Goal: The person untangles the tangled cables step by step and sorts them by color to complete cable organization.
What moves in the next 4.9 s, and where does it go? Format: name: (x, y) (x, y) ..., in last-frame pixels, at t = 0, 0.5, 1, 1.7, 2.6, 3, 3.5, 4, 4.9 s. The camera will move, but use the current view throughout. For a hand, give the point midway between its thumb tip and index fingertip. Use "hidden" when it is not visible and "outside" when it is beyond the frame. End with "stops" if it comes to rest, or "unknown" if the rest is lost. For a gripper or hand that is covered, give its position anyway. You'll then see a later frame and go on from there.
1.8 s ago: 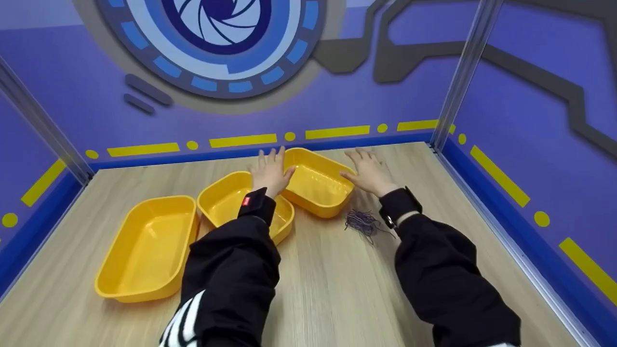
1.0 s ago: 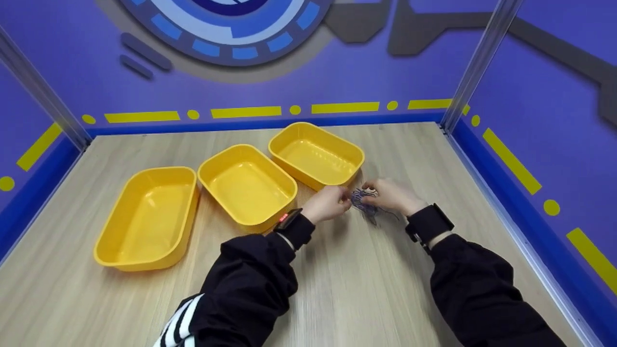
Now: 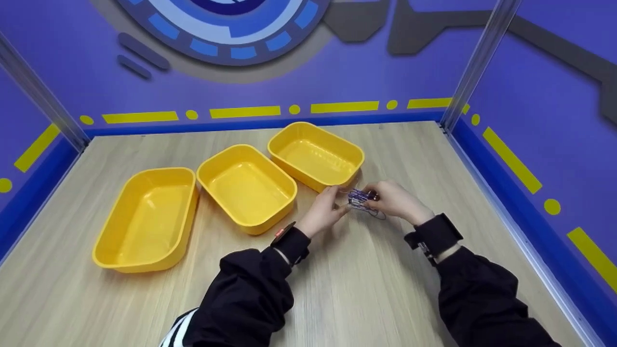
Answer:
tangled bundle of thin cables: (359, 200) (351, 203) (338, 195) (343, 196) (342, 189) (347, 188) (349, 197) (338, 187) (353, 196)
left hand: (352, 201) (346, 198) (338, 194) (331, 188) (324, 179) (314, 173) (317, 181) (331, 194) (306, 191)
right hand: (367, 205) (358, 206) (348, 200) (354, 189) (343, 191) (352, 188) (346, 196) (341, 189) (355, 191)

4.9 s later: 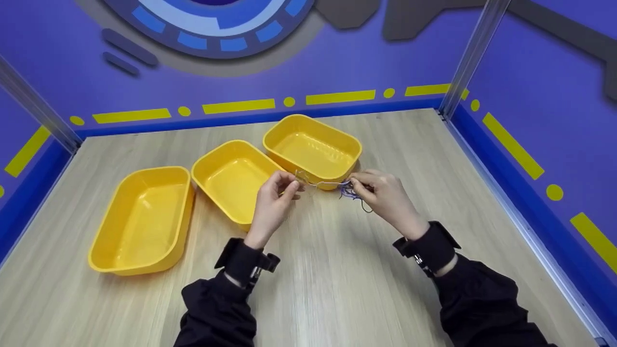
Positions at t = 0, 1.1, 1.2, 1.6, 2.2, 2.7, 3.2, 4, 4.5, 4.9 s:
thin white cable: (316, 184) (312, 182) (313, 182) (317, 192) (313, 187) (263, 167) (176, 187) (160, 213) (165, 208) (163, 217)
left hand: (303, 186) (283, 190) (284, 191) (289, 199) (279, 191) (237, 175) (155, 191) (130, 227) (147, 223) (210, 200)

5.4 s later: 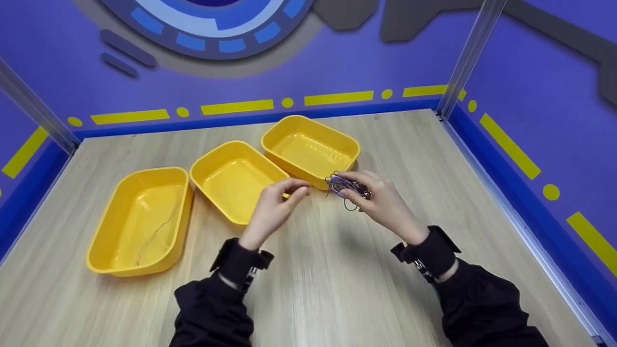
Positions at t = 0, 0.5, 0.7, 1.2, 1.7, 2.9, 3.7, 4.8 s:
tangled bundle of thin cables: (345, 185) (343, 189) (341, 188) (342, 190) (347, 186) (377, 171) stops
thin purple cable: hidden hidden hidden (324, 180) (329, 179) (322, 180) (298, 166) (207, 153)
left hand: (312, 192) (327, 188) (326, 190) (323, 189) (326, 198) (283, 181) (225, 156) (180, 166)
right hand: (343, 186) (340, 190) (340, 189) (342, 190) (354, 183) (384, 167) (383, 169) (381, 172)

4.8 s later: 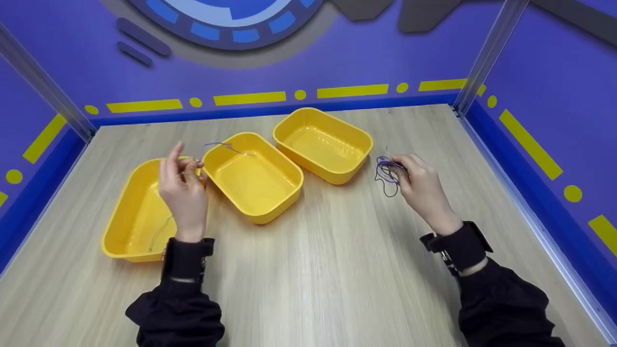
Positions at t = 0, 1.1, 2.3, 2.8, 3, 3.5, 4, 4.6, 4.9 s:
tangled bundle of thin cables: (389, 172) (386, 176) (370, 180) (356, 184) (351, 183) (346, 195) (347, 205) stops
thin purple cable: (220, 144) (254, 165) (245, 180) stops
left hand: (193, 156) (256, 177) (313, 178) (350, 181) (354, 179) (345, 180) (351, 191) stops
right hand: (394, 168) (391, 171) (374, 178) (361, 183) (358, 186) (352, 188) (358, 181) (362, 188) (364, 186)

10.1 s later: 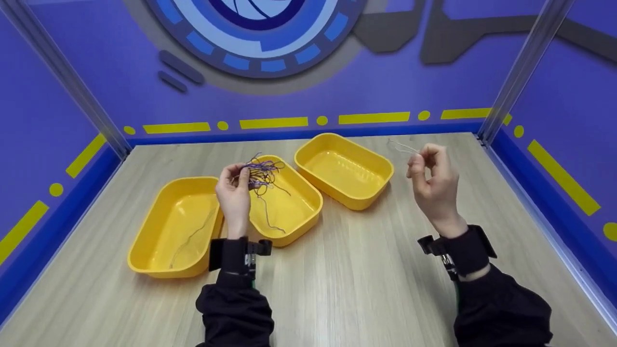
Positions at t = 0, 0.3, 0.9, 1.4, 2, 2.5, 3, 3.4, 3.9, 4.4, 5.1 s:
tangled bundle of thin cables: (260, 173) (271, 174) (301, 181) (309, 185) (308, 184) (312, 184) (334, 184) (346, 188) (352, 194) stops
thin white cable: (403, 147) (386, 140) (365, 177) (358, 186) (350, 187) (348, 187) hidden hidden hidden hidden hidden
left hand: (253, 170) (260, 168) (291, 174) (299, 178) (299, 178) (305, 178) (326, 184) (344, 190) (342, 186) (333, 181) (317, 177)
right hand: (419, 159) (409, 153) (376, 178) (375, 181) (364, 181) (355, 170) (349, 177) (355, 187) (359, 193) stops

